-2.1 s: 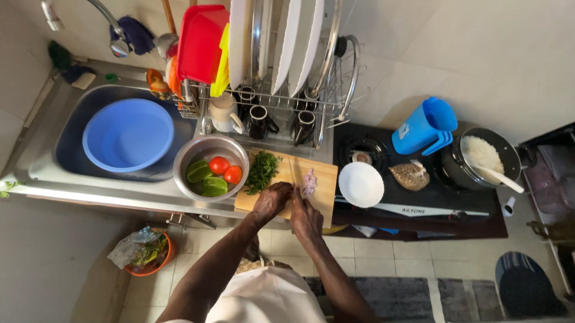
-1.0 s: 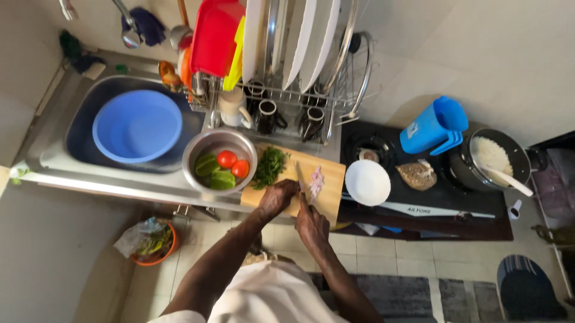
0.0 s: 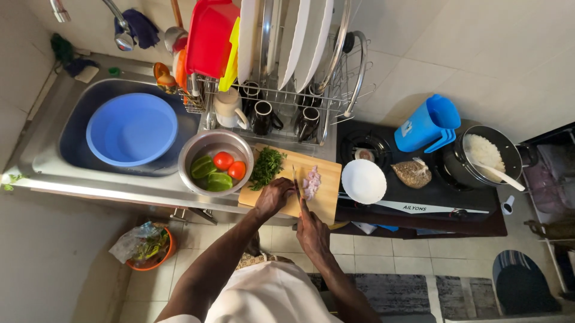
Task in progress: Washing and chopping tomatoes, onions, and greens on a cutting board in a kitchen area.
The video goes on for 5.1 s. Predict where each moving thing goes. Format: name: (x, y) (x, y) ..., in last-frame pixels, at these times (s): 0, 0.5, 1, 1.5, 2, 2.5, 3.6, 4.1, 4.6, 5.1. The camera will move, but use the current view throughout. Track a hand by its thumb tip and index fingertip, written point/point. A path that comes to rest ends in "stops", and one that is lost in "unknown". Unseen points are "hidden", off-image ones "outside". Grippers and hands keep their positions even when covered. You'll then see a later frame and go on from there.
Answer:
red-handled kitchen knife: (298, 190) (296, 184) (309, 198) (299, 186) (301, 193) (296, 185) (322, 198) (342, 209) (293, 184) (277, 169)
left hand: (297, 191)/(297, 188) (294, 189)/(296, 188) (298, 188)/(300, 184) (297, 190)/(298, 188) (296, 189)/(296, 185) (293, 190)/(294, 188) (297, 198)/(321, 187) (299, 184)/(301, 179) (263, 183)/(262, 170) (210, 163)/(209, 156)
right hand: (302, 216)/(301, 198) (296, 210)/(296, 189) (311, 222)/(312, 203) (301, 212)/(298, 193) (306, 221)/(305, 200) (298, 211)/(296, 193) (327, 224)/(327, 210) (339, 227)/(345, 214) (287, 216)/(293, 197) (253, 172)/(253, 164)

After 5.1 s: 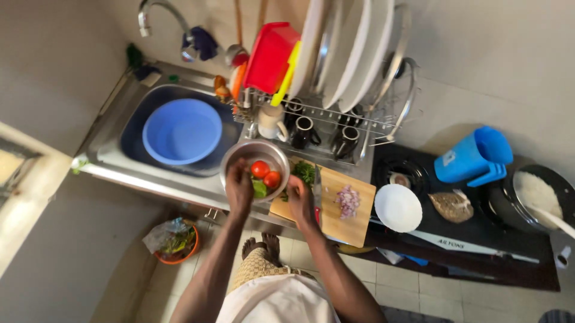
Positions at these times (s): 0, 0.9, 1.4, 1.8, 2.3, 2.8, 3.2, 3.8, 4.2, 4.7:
chopped red onion: (348, 201) (348, 201) (348, 201) (348, 201) (348, 201) (348, 201) (348, 201) (355, 197) (353, 197) (394, 197)
left hand: (249, 171)/(248, 165) (203, 141)/(209, 138) (199, 118)/(214, 123) (202, 108)/(209, 120) (212, 127)/(209, 129) (213, 146)/(210, 137) (327, 207)/(333, 178) (344, 206)/(351, 190) (347, 206)/(350, 191) (391, 200)/(391, 193)
right hand: (287, 185)/(288, 177) (236, 138)/(235, 137) (205, 150)/(210, 140) (208, 138)/(215, 129) (219, 141)/(222, 134) (261, 156)/(264, 147) (345, 220)/(368, 205) (351, 206)/(360, 199) (347, 205)/(352, 189) (387, 205)/(395, 193)

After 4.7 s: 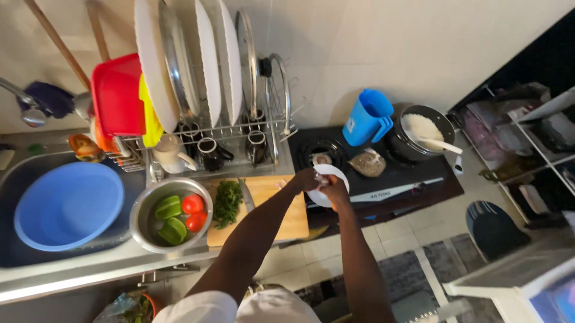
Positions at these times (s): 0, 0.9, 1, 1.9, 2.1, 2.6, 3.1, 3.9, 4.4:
left hand: (320, 184)/(318, 177) (273, 205)/(267, 191) (270, 216)/(259, 195) (266, 216)/(263, 204) (267, 214)/(265, 203) (280, 202)/(273, 201) (279, 207)/(280, 203) (321, 180)/(324, 171) (262, 216)/(261, 205)
right hand: (318, 191)/(321, 176) (297, 191)/(291, 187) (290, 193)/(286, 183) (290, 208)/(282, 199) (286, 213)/(284, 201) (278, 218)/(279, 208) (279, 210)/(278, 198) (333, 182)/(333, 178) (289, 191)/(285, 183)

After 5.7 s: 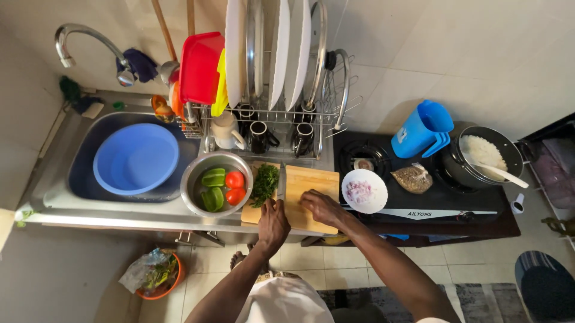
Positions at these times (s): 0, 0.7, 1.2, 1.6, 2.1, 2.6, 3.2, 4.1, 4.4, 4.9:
left hand: (282, 217)/(281, 208) (297, 210)/(297, 201) (299, 210)/(299, 196) (302, 209)/(300, 199) (298, 198)/(298, 201) (355, 177)/(357, 173) (350, 183)/(354, 173) (223, 186)/(220, 177) (217, 176)/(216, 182) (222, 179)/(222, 180)
right hand: (307, 204)/(302, 205) (302, 202)/(304, 192) (310, 200)/(310, 197) (305, 214)/(308, 210) (304, 206)/(300, 199) (366, 181)/(364, 178) (370, 183)/(370, 174) (286, 203)/(289, 190) (283, 207)/(285, 196) (281, 183)/(281, 176)

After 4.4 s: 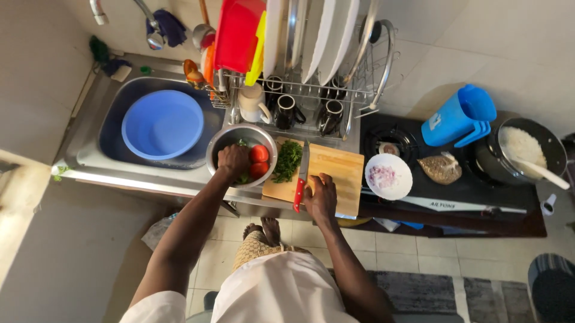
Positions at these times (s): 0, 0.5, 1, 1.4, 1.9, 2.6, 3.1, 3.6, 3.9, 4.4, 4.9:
red-handled kitchen knife: (303, 176) (303, 176) (304, 177) (305, 176) (307, 176) (308, 173) (316, 171) (330, 180) (329, 178) (356, 188) (344, 197)
red tomato: (259, 153) (259, 153) (261, 157) (261, 153) hidden hidden hidden (244, 151) (240, 145) (312, 161) (330, 175)
left hand: (244, 151)/(242, 156) (249, 154)/(249, 155) (261, 161)/(261, 146) (265, 141)/(256, 146) (261, 147)/(256, 144) (254, 146)/(249, 148) (258, 152)/(258, 152) (252, 140)/(247, 141) (246, 152)/(245, 134) (316, 173)/(314, 146) (331, 188)/(331, 165)
right hand: (307, 188)/(310, 177) (310, 165)/(310, 157) (299, 189)/(306, 184) (295, 194)/(308, 187) (298, 196)/(312, 184) (300, 194)/(311, 188) (314, 186)/(320, 183) (336, 194)/(331, 192) (334, 189)/(331, 192) (358, 199)/(351, 200) (342, 211)/(346, 213)

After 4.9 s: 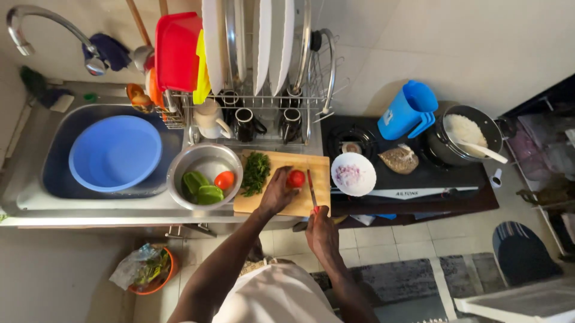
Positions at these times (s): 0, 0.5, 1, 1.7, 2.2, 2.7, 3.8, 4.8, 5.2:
red-handled kitchen knife: (313, 197) (302, 190) (299, 181) (297, 178) (301, 202) (302, 201) (287, 187) (281, 179) (283, 180)
red tomato: (296, 179) (297, 178) (297, 178) (297, 179) (296, 179) (275, 180) (277, 183) (283, 180) (282, 178)
left hand: (299, 191)/(295, 168) (296, 185)/(295, 172) (296, 186)/(296, 175) (294, 187)/(296, 176) (295, 186)/(292, 173) (265, 173)/(273, 169) (274, 174)/(281, 171) (270, 174)/(276, 168) (273, 175)/(281, 174)
right hand: (312, 212)/(317, 212) (303, 209)/(308, 211) (295, 200)/(302, 196) (300, 198)/(303, 195) (301, 225)/(307, 226) (303, 225)/(304, 231) (287, 201)/(291, 208) (289, 205)/(290, 201) (290, 205)/(292, 199)

